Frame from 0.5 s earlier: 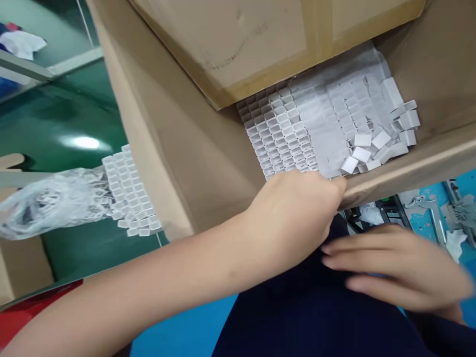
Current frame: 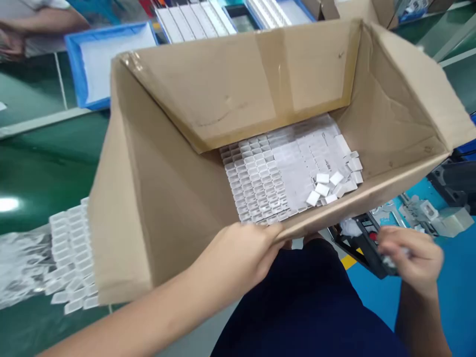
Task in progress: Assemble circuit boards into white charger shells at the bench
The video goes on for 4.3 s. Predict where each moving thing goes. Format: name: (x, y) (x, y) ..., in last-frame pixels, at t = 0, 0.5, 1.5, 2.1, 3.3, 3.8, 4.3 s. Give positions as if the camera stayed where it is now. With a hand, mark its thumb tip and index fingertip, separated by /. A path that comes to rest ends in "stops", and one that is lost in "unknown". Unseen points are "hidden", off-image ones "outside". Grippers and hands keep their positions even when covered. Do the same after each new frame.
large open cardboard box: (268, 159) (293, 135) (329, 112) (315, 118) (307, 125) (308, 124) (312, 128)
white charger shell: hidden hidden (325, 183) (338, 186) (301, 181) (319, 187) (309, 181)
left hand: (275, 238)/(272, 246) (309, 178)/(304, 189) (323, 184)/(320, 185) (328, 188)/(328, 194) (304, 182)/(293, 187) (316, 187)/(320, 186) (305, 183)/(301, 190)

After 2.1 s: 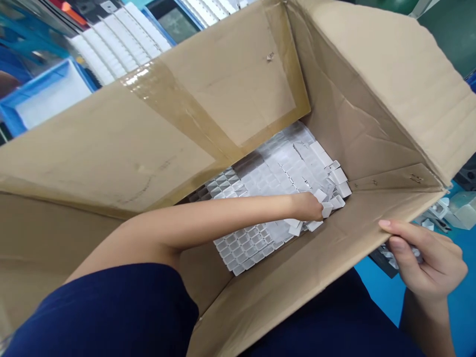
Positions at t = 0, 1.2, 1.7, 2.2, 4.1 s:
large open cardboard box: (249, 174) (241, 186) (241, 187) (248, 189) (59, 345)
handful of white charger shells: (409, 253) (415, 254) (413, 254) (417, 255) outside
white charger shell: (323, 209) (278, 216) (300, 217) (286, 215) (162, 356)
left hand: (310, 215)/(313, 221) (279, 219)/(271, 223) (296, 220)/(302, 214) (281, 219)/(277, 229) outside/(163, 353)
right hand: (385, 235)/(381, 224) (386, 235)/(392, 224) (387, 235)/(394, 225) (387, 234)/(393, 226) outside

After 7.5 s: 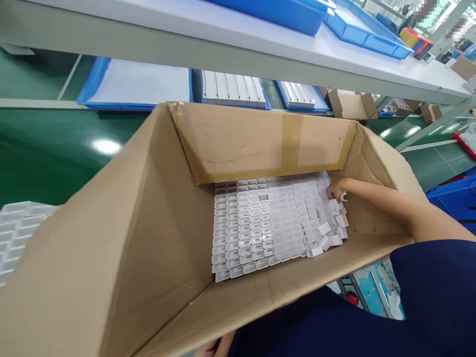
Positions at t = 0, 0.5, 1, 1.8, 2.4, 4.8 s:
handful of white charger shells: (335, 195) (336, 201) (297, 247) outside (46, 356) hidden
white charger shell: hidden hidden (276, 246) outside outside hidden
right hand: (330, 202)/(332, 199) (330, 206)/(331, 202) (312, 279)/(278, 217) outside outside unknown

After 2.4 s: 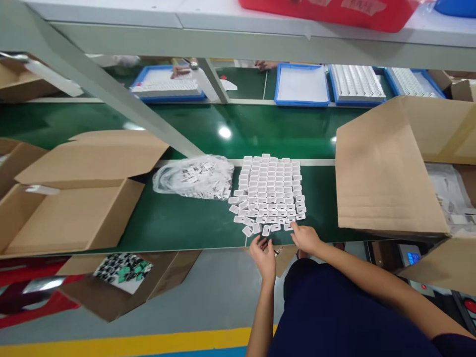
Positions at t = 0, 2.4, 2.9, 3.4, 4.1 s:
large open cardboard box: (416, 178) (416, 178) (416, 178) (438, 165) (415, 169)
handful of white charger shells: hidden hidden hidden (472, 198) (469, 215)

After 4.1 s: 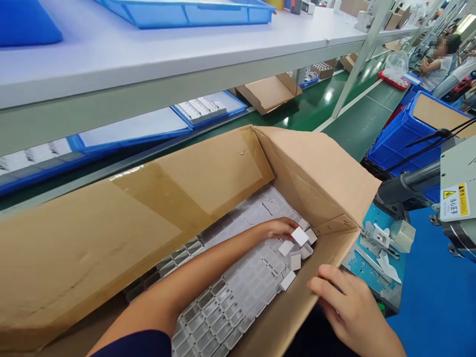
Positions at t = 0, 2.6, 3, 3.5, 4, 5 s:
large open cardboard box: (208, 243) (179, 306) (216, 251) (215, 242) (215, 237) (213, 245)
handful of white charger shells: (297, 236) (321, 327) (335, 306) (332, 302) (333, 301) (330, 298)
white charger shell: hidden hidden hidden (287, 254) (279, 268) (268, 261)
left hand: (303, 230)/(302, 233) (233, 284)/(247, 277) (279, 249)/(287, 252) (287, 266)/(286, 263) (279, 280)/(281, 284) (264, 265)/(268, 265)
right hand: (328, 289)/(307, 287) (309, 309)/(309, 300) (311, 316)/(308, 310) (312, 307)/(308, 307) (316, 301)/(310, 308) (316, 301)/(307, 304)

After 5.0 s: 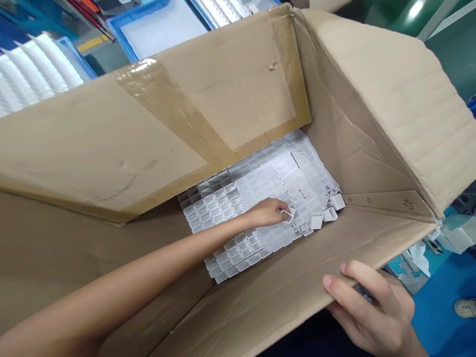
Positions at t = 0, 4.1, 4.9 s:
large open cardboard box: (238, 183) (157, 266) (246, 190)
handful of white charger shells: (362, 293) (337, 329) hidden
white charger shell: hidden (304, 256) (336, 201)
right hand: (341, 287)/(327, 284) (309, 313)/(333, 288) (344, 297)/(329, 289)

